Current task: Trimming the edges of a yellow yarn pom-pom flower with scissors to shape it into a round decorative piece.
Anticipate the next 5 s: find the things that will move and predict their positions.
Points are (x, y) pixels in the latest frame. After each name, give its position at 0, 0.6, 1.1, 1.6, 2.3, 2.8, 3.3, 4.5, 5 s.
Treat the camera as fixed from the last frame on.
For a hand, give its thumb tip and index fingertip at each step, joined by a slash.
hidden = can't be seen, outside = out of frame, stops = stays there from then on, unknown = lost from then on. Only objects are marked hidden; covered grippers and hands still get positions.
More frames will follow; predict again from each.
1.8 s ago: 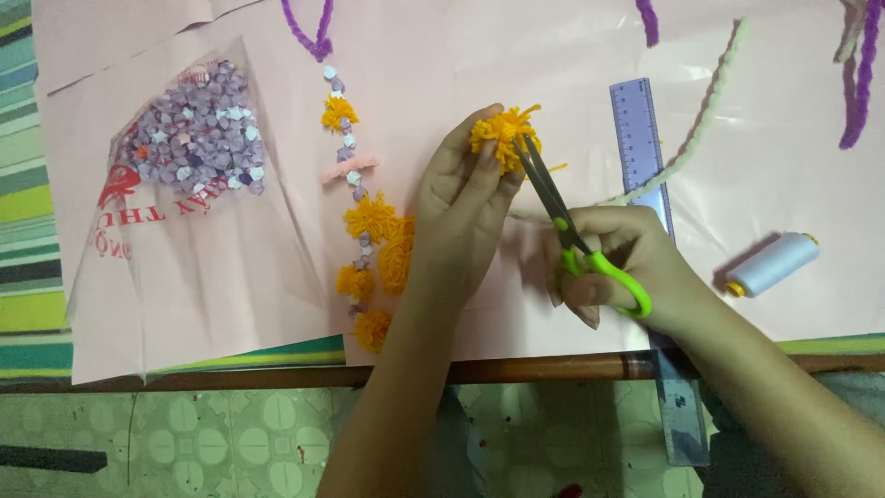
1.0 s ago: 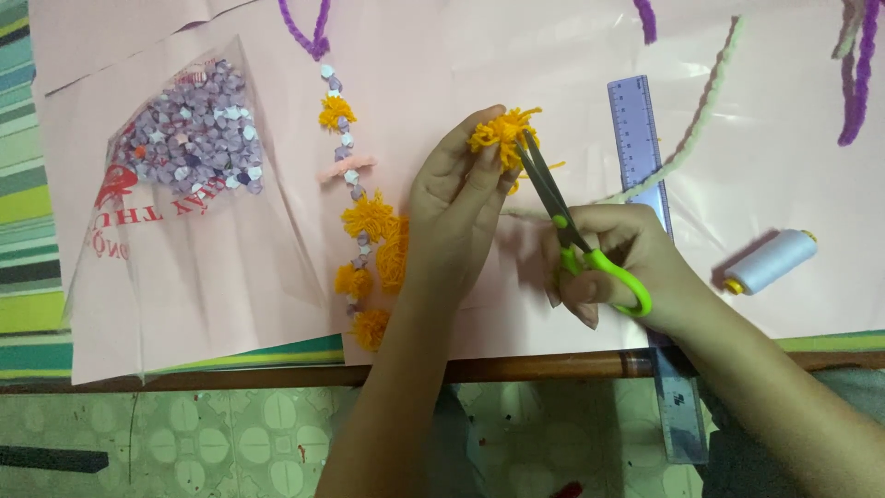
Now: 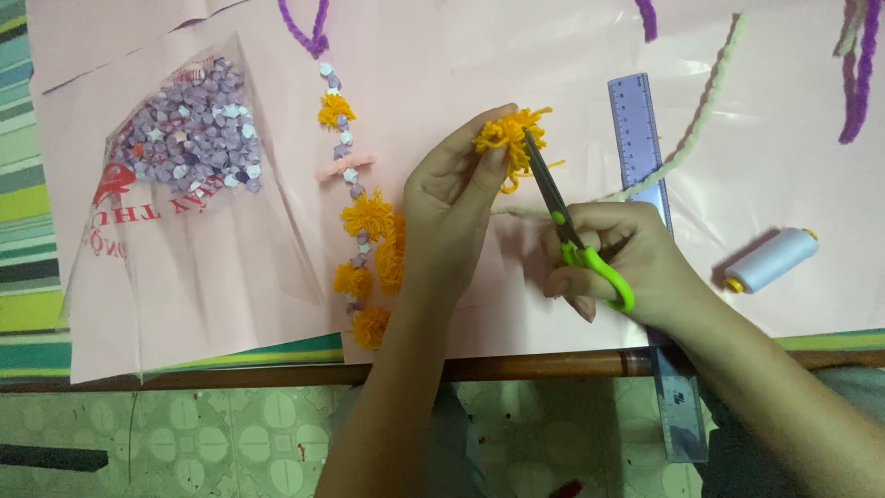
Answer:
yellow yarn pom-pom: (510, 136) (512, 138) (508, 135) (523, 138) (535, 146) (544, 149) stops
left hand: (499, 152)/(503, 111) (501, 154)/(503, 112) (497, 154)/(501, 114) (508, 163)/(509, 118) (521, 166)/(523, 124) (529, 169)/(529, 129) (532, 169)/(533, 131) (523, 170)/(525, 131) (524, 173)/(525, 134)
right hand: (545, 289)/(558, 275) (556, 291)/(554, 269) (559, 296)/(553, 273) (562, 293)/(547, 270) (553, 286)/(560, 269) (553, 282)/(563, 270) (600, 287)/(572, 276) (550, 287)/(568, 288) (546, 297)/(569, 295)

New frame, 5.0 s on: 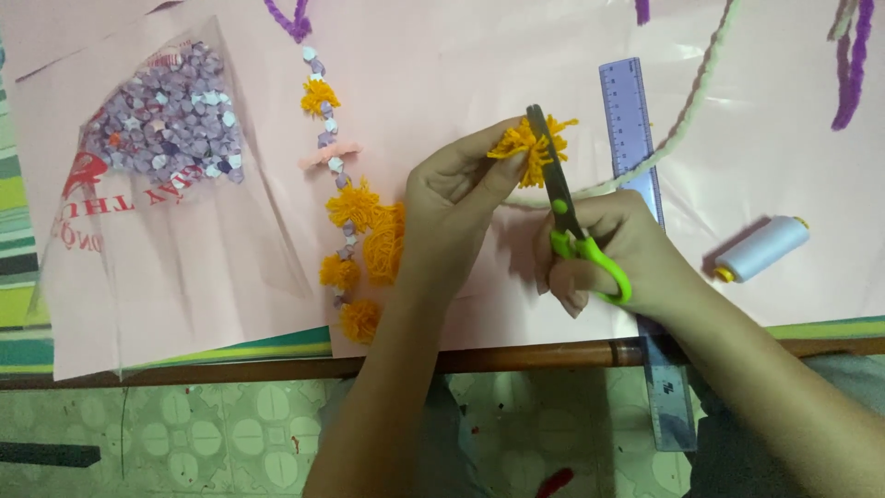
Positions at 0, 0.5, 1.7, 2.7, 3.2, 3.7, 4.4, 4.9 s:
yellow yarn pom-pom: (531, 147) (533, 149) (489, 112) (487, 116) (488, 116) (481, 121) (485, 134) (475, 109)
green-handled scissors: (560, 206) (565, 212) (532, 195) (554, 179) (559, 179) (551, 190) (548, 201) (551, 192)
left hand: (515, 166)/(516, 126) (517, 169)/(521, 129) (472, 144)/(474, 101) (459, 139)/(471, 112) (461, 134)/(469, 113) (454, 135)/(470, 115) (460, 147)/(473, 120) (445, 125)/(462, 109)
right hand: (538, 292)/(562, 290) (558, 298)/(560, 286) (558, 260)/(530, 187) (559, 241)/(528, 200) (567, 244)/(530, 199) (567, 245)/(526, 213) (580, 264)/(521, 228) (578, 232)/(520, 219)

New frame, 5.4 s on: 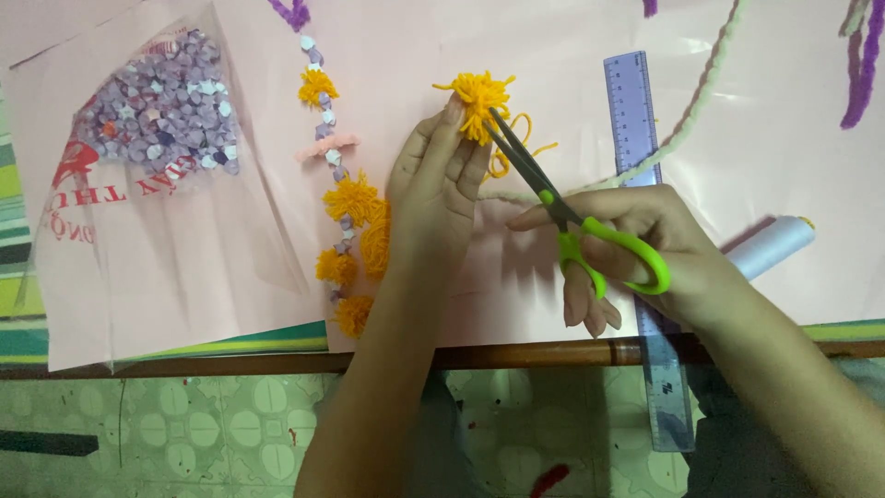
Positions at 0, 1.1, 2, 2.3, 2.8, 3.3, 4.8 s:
yellow yarn pom-pom: (478, 104) (483, 98) (485, 91) (480, 87) (479, 91) (468, 110) (500, 115)
green-handled scissors: (548, 198) (551, 185) (555, 180) (570, 170) (547, 195) (536, 213) (543, 192)
left hand: (447, 121)/(461, 110) (459, 129)/(461, 98) (480, 137)/(459, 86) (467, 130)/(450, 86) (460, 136)/(459, 89) (448, 133)/(452, 78) (482, 142)/(467, 92)
right hand: (581, 245)/(523, 226) (572, 242)/(516, 212) (603, 237)/(520, 206) (600, 229)/(532, 199) (558, 258)/(518, 210) (555, 282)/(524, 226) (559, 253)/(551, 175)

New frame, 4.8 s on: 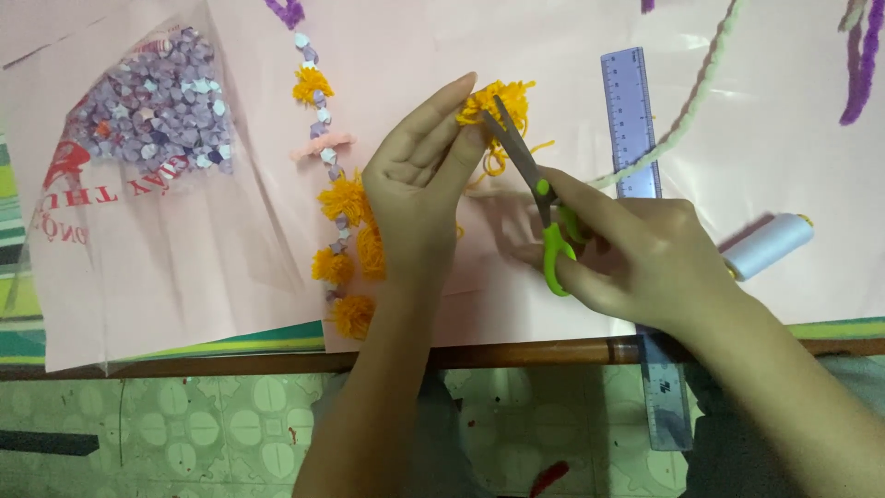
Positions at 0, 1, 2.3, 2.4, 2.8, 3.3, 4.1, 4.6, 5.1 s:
yellow yarn pom-pom: (498, 109) (492, 109) (514, 125) (514, 125) (489, 115) (497, 122) (502, 118) (498, 112) (508, 114)
green-handled scissors: (542, 188) (541, 201) (561, 200) (560, 200) (578, 208) (570, 211) (549, 203) (549, 196) (552, 191)
left hand: (479, 137)/(463, 86) (478, 146)/(464, 99) (490, 143)/(481, 95) (490, 144)/(481, 97) (459, 134)/(456, 92) (467, 141)/(469, 95) (474, 143)/(470, 97) (478, 143)/(466, 93) (488, 145)/(474, 95)
right hand: (559, 250)/(549, 170) (572, 267)/(548, 193) (558, 296)/(533, 203) (551, 300)/(529, 202) (656, 301)/(553, 240) (631, 296)/(538, 234) (554, 291)/(517, 207) (559, 279)/(522, 221) (555, 276)/(517, 212)

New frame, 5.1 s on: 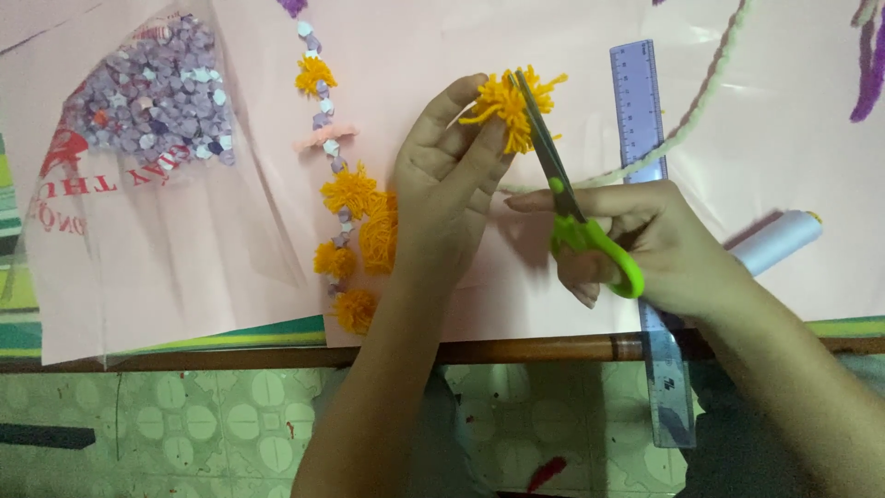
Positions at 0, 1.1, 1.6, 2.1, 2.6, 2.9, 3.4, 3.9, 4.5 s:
yellow yarn pom-pom: (514, 107) (548, 126) (549, 127) (545, 124) (547, 125) (550, 124) (534, 120) (533, 118) (511, 106)
green-handled scissors: (557, 185) (585, 181) (585, 193) (585, 185) (582, 185) (572, 197) (575, 190) (571, 194) (579, 194)
left hand: (494, 138)/(480, 87) (531, 157)/(518, 88) (530, 157)/(517, 92) (525, 155)/(514, 92) (524, 155)/(513, 99) (521, 153)/(508, 96) (512, 160)/(492, 89) (510, 150)/(489, 90) (492, 147)/(463, 82)
right hand: (560, 271)/(521, 207) (583, 257)/(563, 248) (577, 290)/(558, 234) (581, 270)/(579, 252) (574, 266)/(575, 254) (547, 284)/(551, 238) (538, 249)/(564, 203) (536, 251)/(563, 206) (542, 260)/(563, 214)

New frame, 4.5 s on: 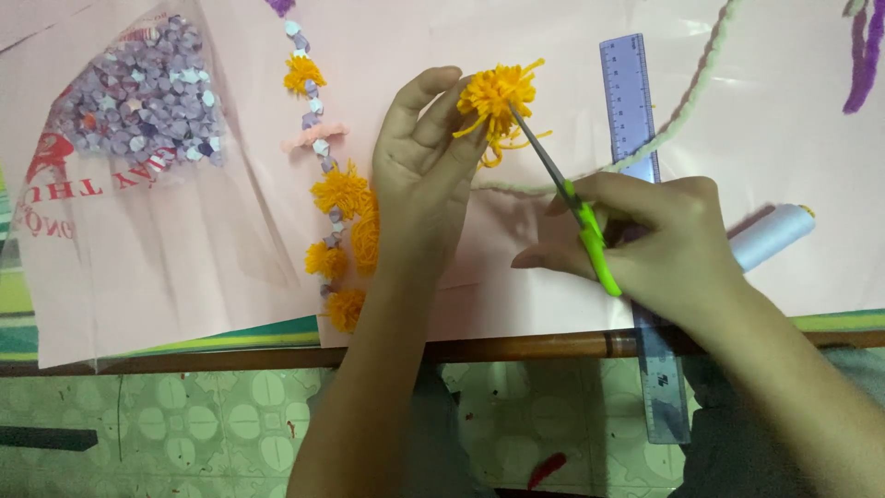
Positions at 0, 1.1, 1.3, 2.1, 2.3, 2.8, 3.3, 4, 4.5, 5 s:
yellow yarn pom-pom: (498, 100) (501, 95) (502, 94) (501, 107) (513, 113) (530, 117) (538, 123) (543, 123) (537, 119) (551, 133)
green-handled scissors: (568, 190) (568, 188) (568, 184) (566, 189) (568, 184) (567, 181) (570, 176) (579, 180) (571, 178) (583, 177)
left hand: (479, 142)/(448, 76) (483, 134)/(456, 76) (487, 129)/(459, 77) (483, 136)/(459, 69) (494, 139)/(471, 73) (506, 143)/(480, 77) (512, 146)/(491, 83) (518, 148)/(491, 82) (513, 145)/(484, 86) (529, 155)/(501, 102)
right hand: (533, 257)/(553, 210) (575, 271)/(553, 237) (572, 270)/(564, 252) (575, 282)/(557, 252) (573, 270)/(561, 248) (565, 262)/(565, 257) (561, 256)/(570, 250) (572, 229)/(567, 252) (561, 269)/(565, 255) (577, 274)/(565, 253)

